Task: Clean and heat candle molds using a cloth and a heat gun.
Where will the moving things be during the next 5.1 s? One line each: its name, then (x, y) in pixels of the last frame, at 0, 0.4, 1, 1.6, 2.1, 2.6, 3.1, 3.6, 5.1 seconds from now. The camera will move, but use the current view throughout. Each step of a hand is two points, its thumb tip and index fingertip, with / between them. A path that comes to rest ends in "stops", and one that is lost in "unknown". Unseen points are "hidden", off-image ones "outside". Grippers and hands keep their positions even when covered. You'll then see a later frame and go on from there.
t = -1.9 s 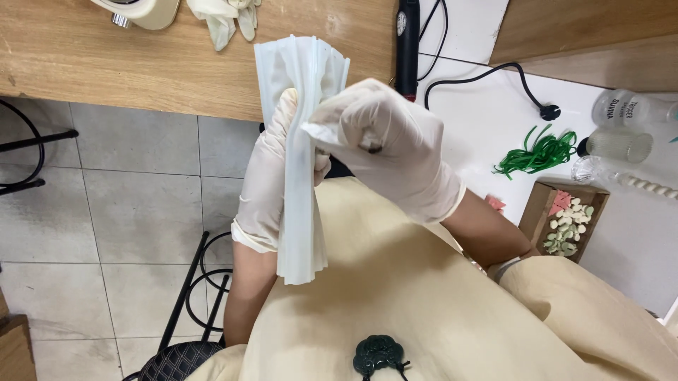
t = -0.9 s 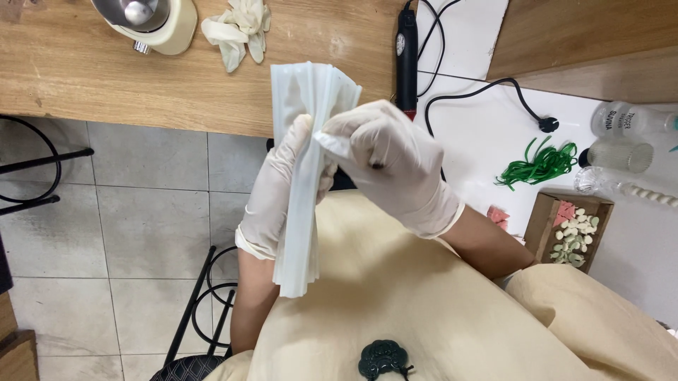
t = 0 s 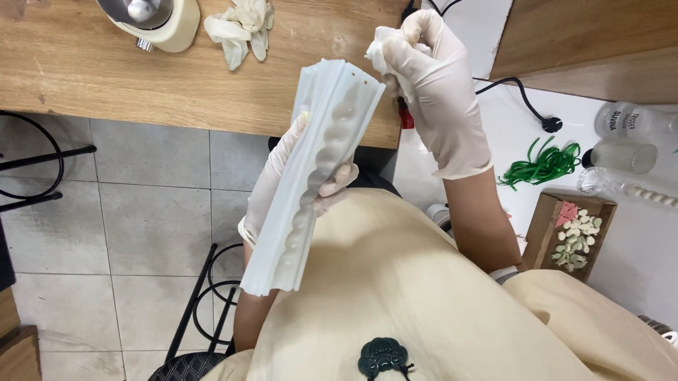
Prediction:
translucent silicone candle mold: (309, 175) (309, 159) (304, 150) (304, 147) (303, 143) (301, 142) (312, 119) (314, 93) (307, 100)
small white wiping cloth: (388, 53) (386, 76) (378, 75) (379, 89) (367, 108) (359, 113) (395, 68) (353, 62) (296, 51)
left hand: (303, 118)/(343, 139) (291, 99)/(325, 110) (283, 90)/(319, 100) (293, 93)/(326, 107) (293, 94)/(328, 104) (286, 92)/(321, 96) (289, 98)/(329, 81) (307, 84)/(295, 82) (302, 91)/(290, 85)
right hand: (385, 42)/(409, 47) (403, 57)/(393, 61) (375, 94)/(377, 68) (387, 71)/(372, 68) (376, 80)/(361, 85) (354, 106)/(352, 79) (394, 49)/(401, 42) (344, 61)/(341, 57) (294, 50)/(299, 54)

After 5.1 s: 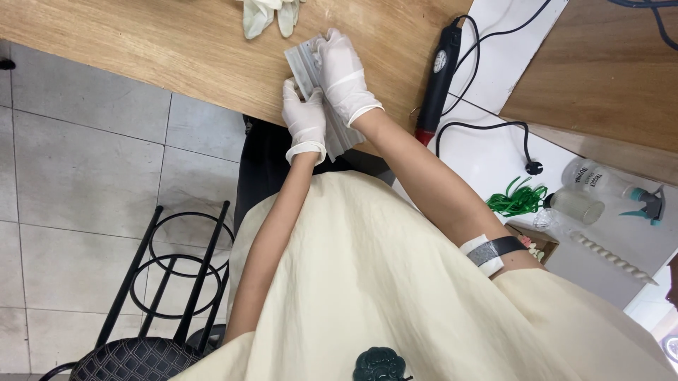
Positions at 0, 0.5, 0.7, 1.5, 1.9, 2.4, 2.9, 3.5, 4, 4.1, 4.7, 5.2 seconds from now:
small white wiping cloth: (321, 44) (324, 54) (320, 53) (314, 41) (342, 35) (319, 40) (350, 31) (353, 34) (317, 56) (312, 52) (312, 45) (321, 48)
right hand: (320, 43)/(323, 48) (322, 50)/(328, 43) (325, 52)/(321, 48) (318, 34)/(317, 32) (332, 33)/(334, 24) (312, 38)/(313, 28) (356, 24)/outside (350, 33)/(356, 31) (322, 68)/(322, 42) (323, 62)/(316, 40) (309, 45)/(313, 41) (319, 35)/(324, 31)

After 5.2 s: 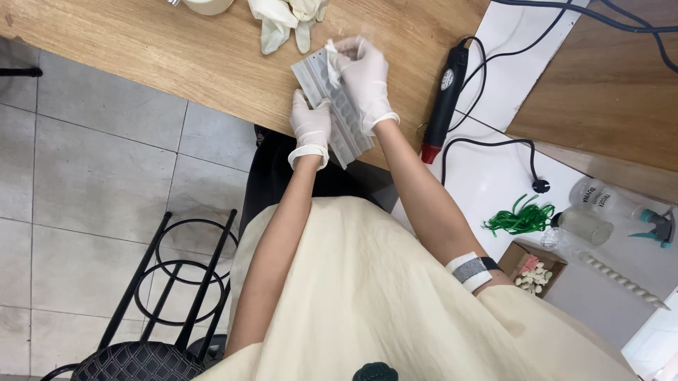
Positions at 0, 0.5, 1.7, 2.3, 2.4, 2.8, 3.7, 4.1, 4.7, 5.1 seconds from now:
small white wiping cloth: (334, 61) (322, 51) (369, 67) (344, 88) (340, 85) (337, 76) (333, 80) (361, 101) (348, 108) (351, 108)
right hand: (332, 49)/(337, 45) (326, 50)/(327, 49) (378, 51)/(371, 58) (342, 91)/(347, 93) (338, 89)/(343, 87) (337, 75)/(346, 77) (336, 94)/(337, 88) (357, 89)/(360, 89) (347, 109)/(358, 112) (347, 109)/(349, 104)

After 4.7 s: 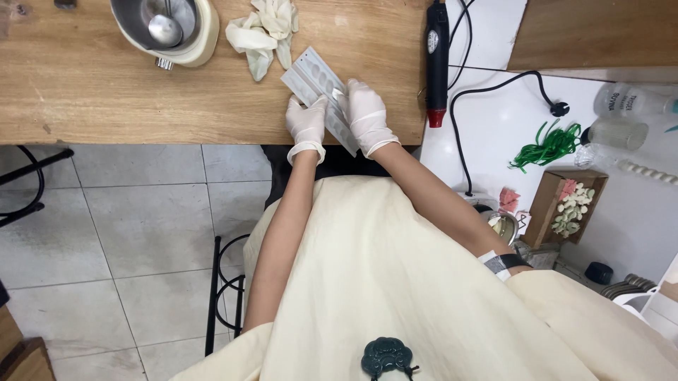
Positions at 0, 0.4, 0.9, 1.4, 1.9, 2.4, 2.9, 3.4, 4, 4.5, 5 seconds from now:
small white wiping cloth: (339, 93) (340, 93) (336, 82) (367, 74) (347, 100) (343, 101) (371, 83) (345, 97) (355, 81) (347, 108) (380, 84)
left hand: (325, 96)/(312, 90) (326, 97)/(312, 88) (327, 94)/(313, 85) (325, 91)/(310, 86) (323, 95)/(306, 83) (323, 96)/(307, 84) (320, 95)/(307, 86) (329, 101)/(293, 75) (334, 101)/(291, 78) stops
right hand: (338, 95)/(350, 94) (338, 96)/(337, 90) (334, 91)/(337, 83) (367, 56)/(368, 54) (344, 106)/(341, 97) (345, 106)/(342, 101) (370, 70)/(370, 71) (340, 96)/(345, 97) (356, 81)/(358, 81) (347, 110)/(348, 109) (390, 72)/(389, 73)

